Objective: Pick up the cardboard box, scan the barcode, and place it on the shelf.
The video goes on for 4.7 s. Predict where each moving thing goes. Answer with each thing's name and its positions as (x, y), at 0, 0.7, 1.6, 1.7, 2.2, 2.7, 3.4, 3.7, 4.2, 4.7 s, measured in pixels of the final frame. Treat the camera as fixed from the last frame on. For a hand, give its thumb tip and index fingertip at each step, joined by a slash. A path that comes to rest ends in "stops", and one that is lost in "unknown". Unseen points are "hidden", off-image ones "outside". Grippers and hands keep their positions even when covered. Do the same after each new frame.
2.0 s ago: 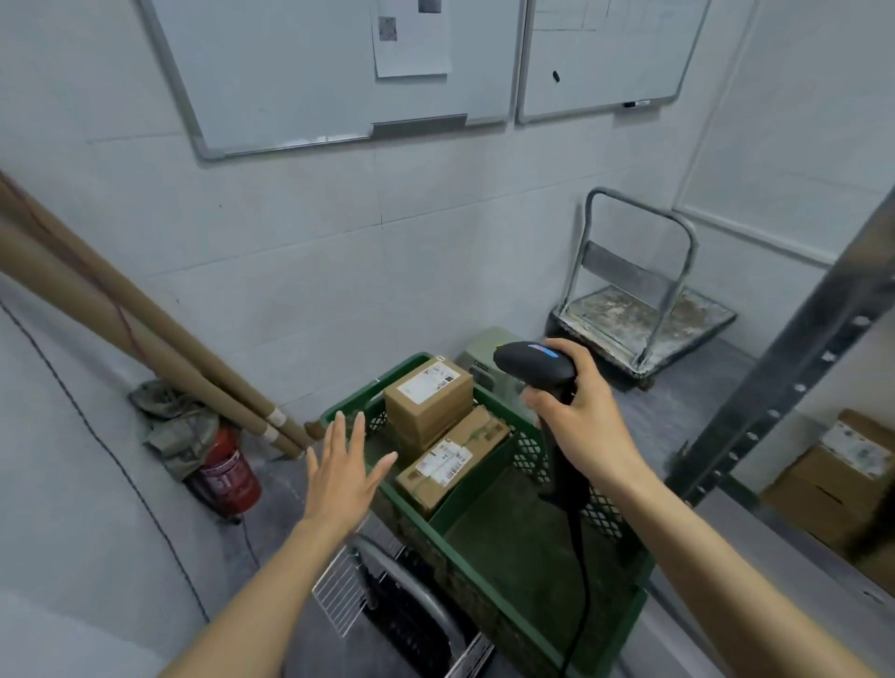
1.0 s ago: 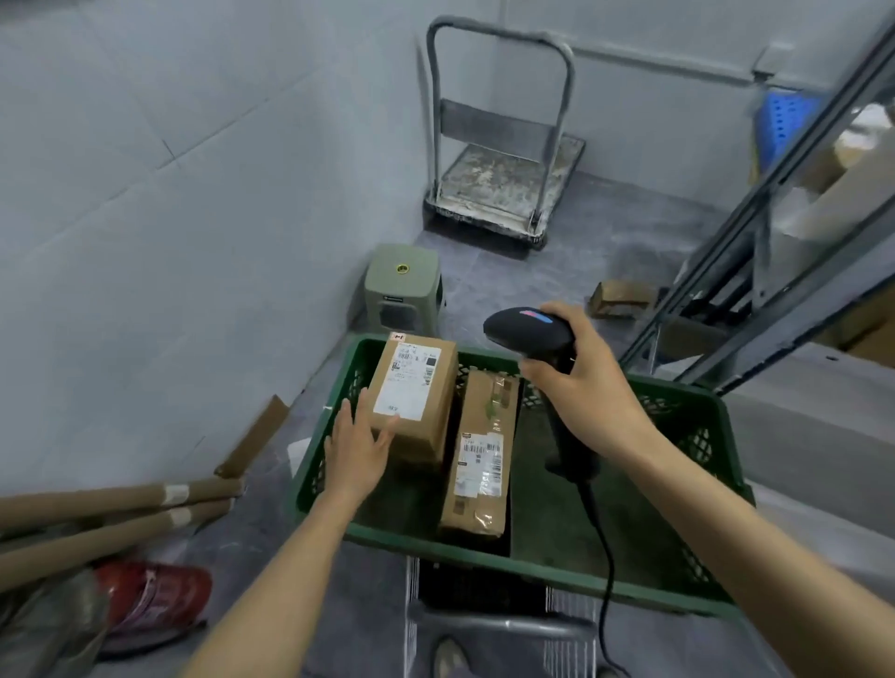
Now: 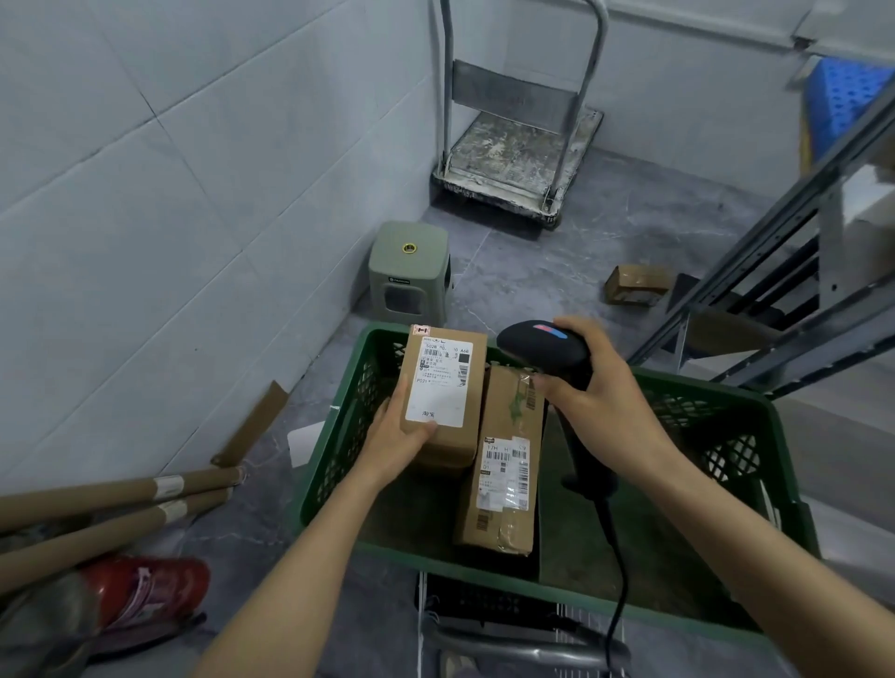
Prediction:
black handheld barcode scanner: (559, 366) (550, 353) (551, 357) (553, 359) (635, 359) outside hidden hidden hidden hidden
cardboard box with large white label: (441, 391) (442, 391) (441, 390) (438, 388) (451, 360) (625, 368) outside outside outside outside
left hand: (437, 417)/(412, 366) (437, 411)/(411, 360) (436, 414)/(413, 358) (436, 411)/(410, 357) (456, 398)/(434, 337) (657, 433)/(619, 344) outside outside outside unknown
right hand: (535, 377)/(543, 328) (527, 363)/(537, 313) (529, 369)/(539, 323) (531, 371)/(541, 326) (604, 367)/(624, 301) outside unknown

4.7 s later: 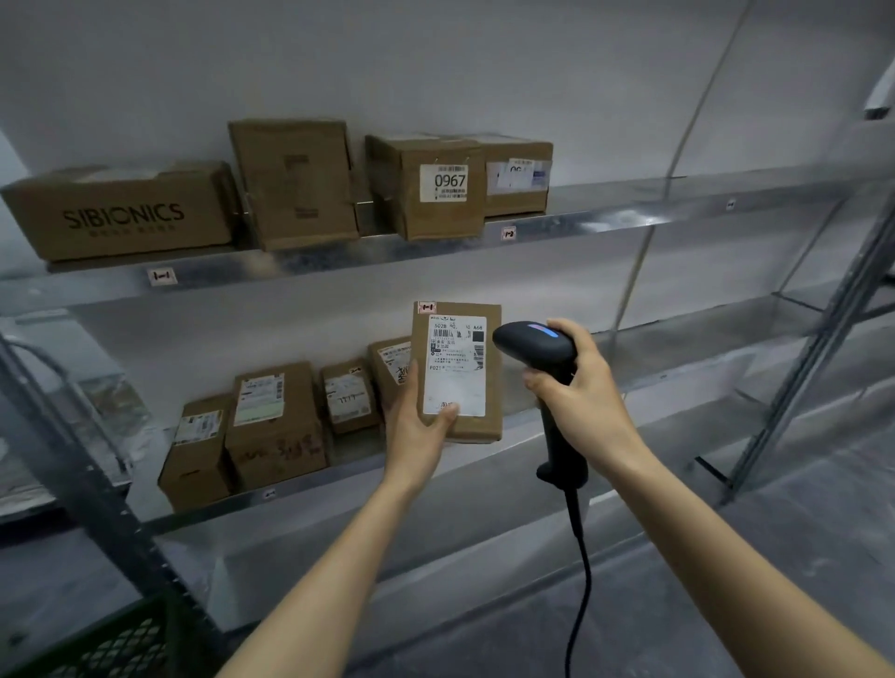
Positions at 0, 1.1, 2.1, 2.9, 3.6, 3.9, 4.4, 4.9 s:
black handheld barcode scanner: (547, 365) (691, 346) (709, 318) (799, 284) (838, 265) (818, 257) (789, 250) (774, 249)
cardboard box with large white label: (456, 370) (585, 357) (611, 330) (673, 281) (715, 196) (701, 186) (668, 180) (663, 168)
left hand: (459, 402)/(424, 353) (576, 392)/(523, 358) (600, 363)/(550, 333) (654, 320)/(603, 284) (691, 234)/(646, 194) (677, 222)/(634, 183) (647, 209)/(609, 175) (662, 200)/(607, 162)
right hand: (527, 370)/(537, 323) (671, 352)/(681, 308) (695, 323)/(693, 278) (777, 288)/(794, 243) (812, 273)/(832, 233) (790, 266)/(818, 225) (765, 258)/(785, 220) (747, 257)/(772, 219)

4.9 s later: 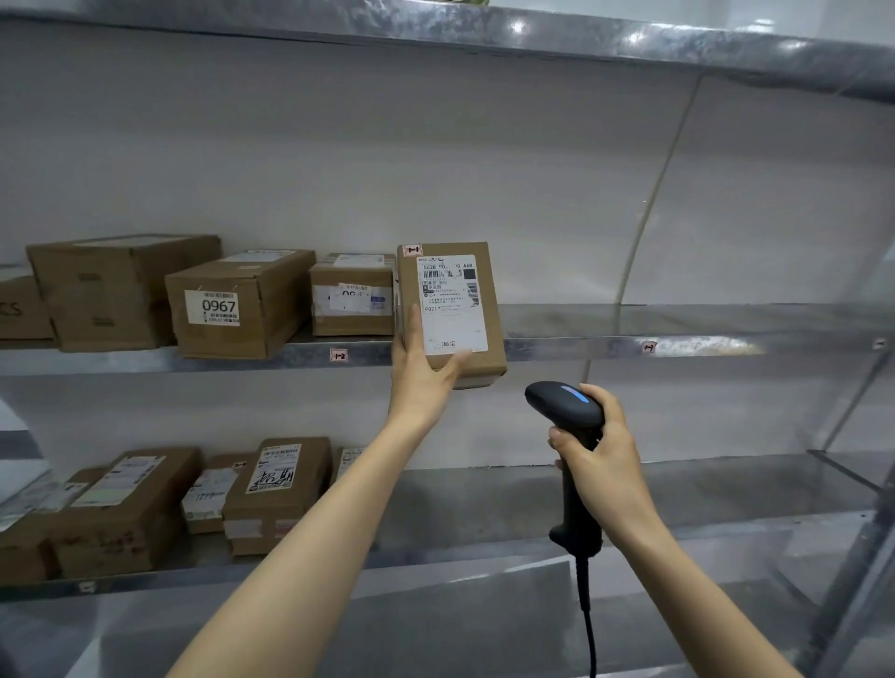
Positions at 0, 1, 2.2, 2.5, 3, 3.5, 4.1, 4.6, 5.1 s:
black handheld barcode scanner: (576, 425) (578, 418) (560, 418) (563, 420) (543, 435) (450, 500) outside outside outside
cardboard box with large white label: (450, 312) (448, 295) (438, 294) (439, 293) (440, 296) (440, 296) (440, 296) hidden hidden
left hand: (468, 344)/(412, 298) (464, 294)/(414, 244) (448, 306)/(406, 266) (449, 304)/(408, 262) (433, 350)/(391, 299) (308, 449)/(254, 389) outside unknown
right hand: (551, 429)/(568, 388) (555, 428)/(568, 387) (540, 431)/(551, 393) (544, 433)/(555, 394) (521, 444)/(535, 403) (428, 508)/(438, 459) outside outside outside

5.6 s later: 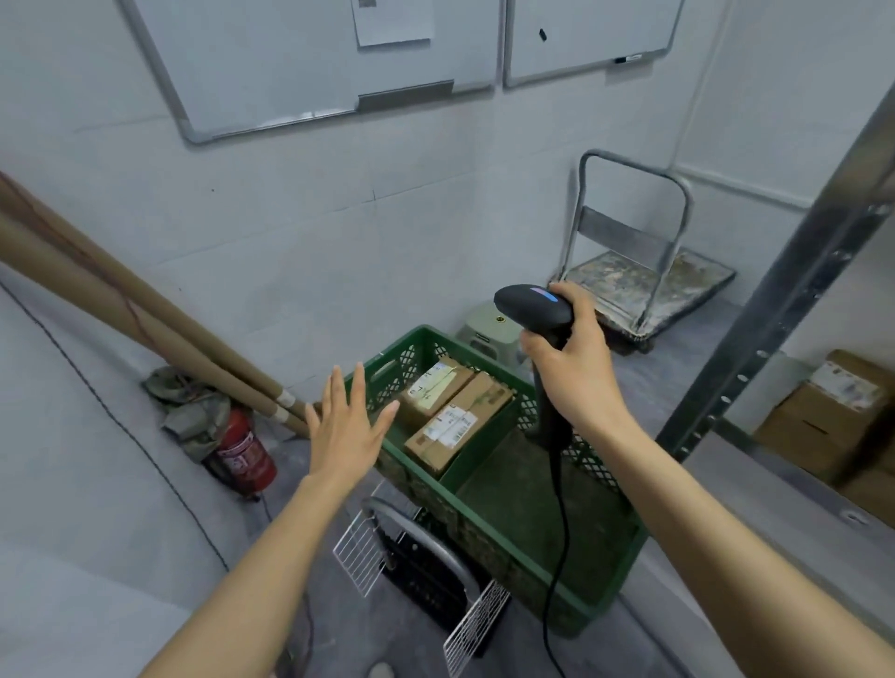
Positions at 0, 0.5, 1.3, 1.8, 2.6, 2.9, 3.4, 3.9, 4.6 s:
black handheld barcode scanner: (545, 328) (473, 308) (472, 352) (478, 366) (475, 371) (473, 369) (471, 352) (500, 323) (784, 491)
small cardboard box with yellowish taped label: (434, 387) (434, 387) (434, 387) (440, 390) (438, 389) (434, 391) (423, 362) (439, 324) (590, 406)
left hand: (394, 400)/(355, 362) (386, 362)/(371, 338) (420, 391)/(413, 376) (435, 402)/(430, 378) (433, 407)/(430, 378) (429, 410)/(425, 382) (421, 383)/(414, 353) (440, 348)/(434, 314) (589, 447)/(563, 377)
right hand: (525, 332)/(541, 285) (459, 311)/(474, 279) (463, 356)/(471, 332) (467, 369)/(482, 347) (466, 375)/(477, 352) (464, 375)/(474, 350) (464, 355)/(472, 331) (489, 324)/(506, 296) (741, 481)/(801, 432)

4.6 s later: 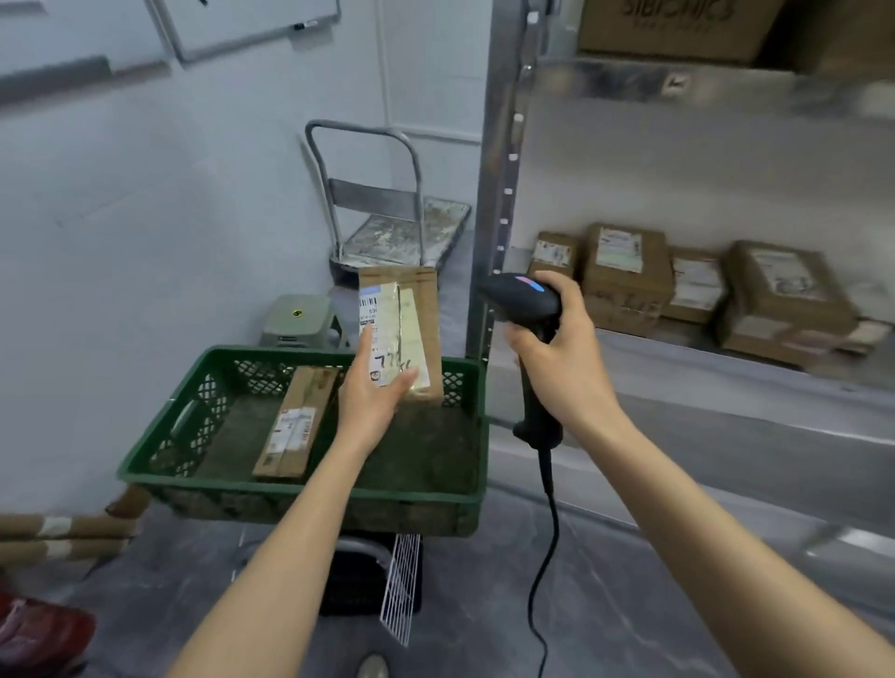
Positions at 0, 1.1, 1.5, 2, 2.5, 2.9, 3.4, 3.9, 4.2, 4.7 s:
black handheld barcode scanner: (533, 317) outside outside outside outside outside outside outside outside outside
small cardboard box with yellowish taped label: (400, 334) outside outside outside outside outside outside outside outside outside
left hand: (414, 367)/(369, 321) (877, 523)/(838, 413) outside outside outside outside outside outside outside outside
right hand: (510, 325)/(526, 274) outside outside outside outside outside outside outside outside outside

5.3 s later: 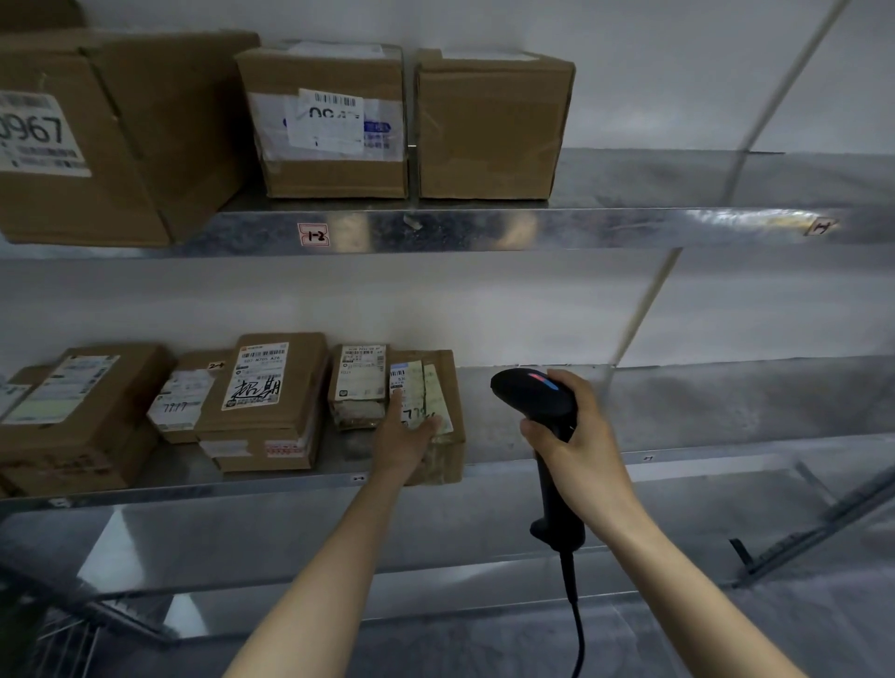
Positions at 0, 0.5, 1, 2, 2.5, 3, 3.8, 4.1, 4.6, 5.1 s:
black handheld barcode scanner: (547, 415) (545, 416) (546, 419) (499, 448) (392, 519) outside hidden hidden hidden outside
small cardboard box with yellowish taped label: (427, 414) (421, 414) (421, 395) (407, 401) (407, 401) (407, 401) hidden hidden hidden hidden
left hand: (432, 413)/(394, 387) (443, 420)/(383, 388) (446, 420)/(403, 384) (402, 433)/(358, 386) (260, 517)/(194, 460) outside unknown
right hand: (525, 422)/(540, 370) (521, 424)/(537, 370) (526, 427)/(538, 379) (475, 456)/(491, 400) (361, 533)/(370, 453) outside unknown

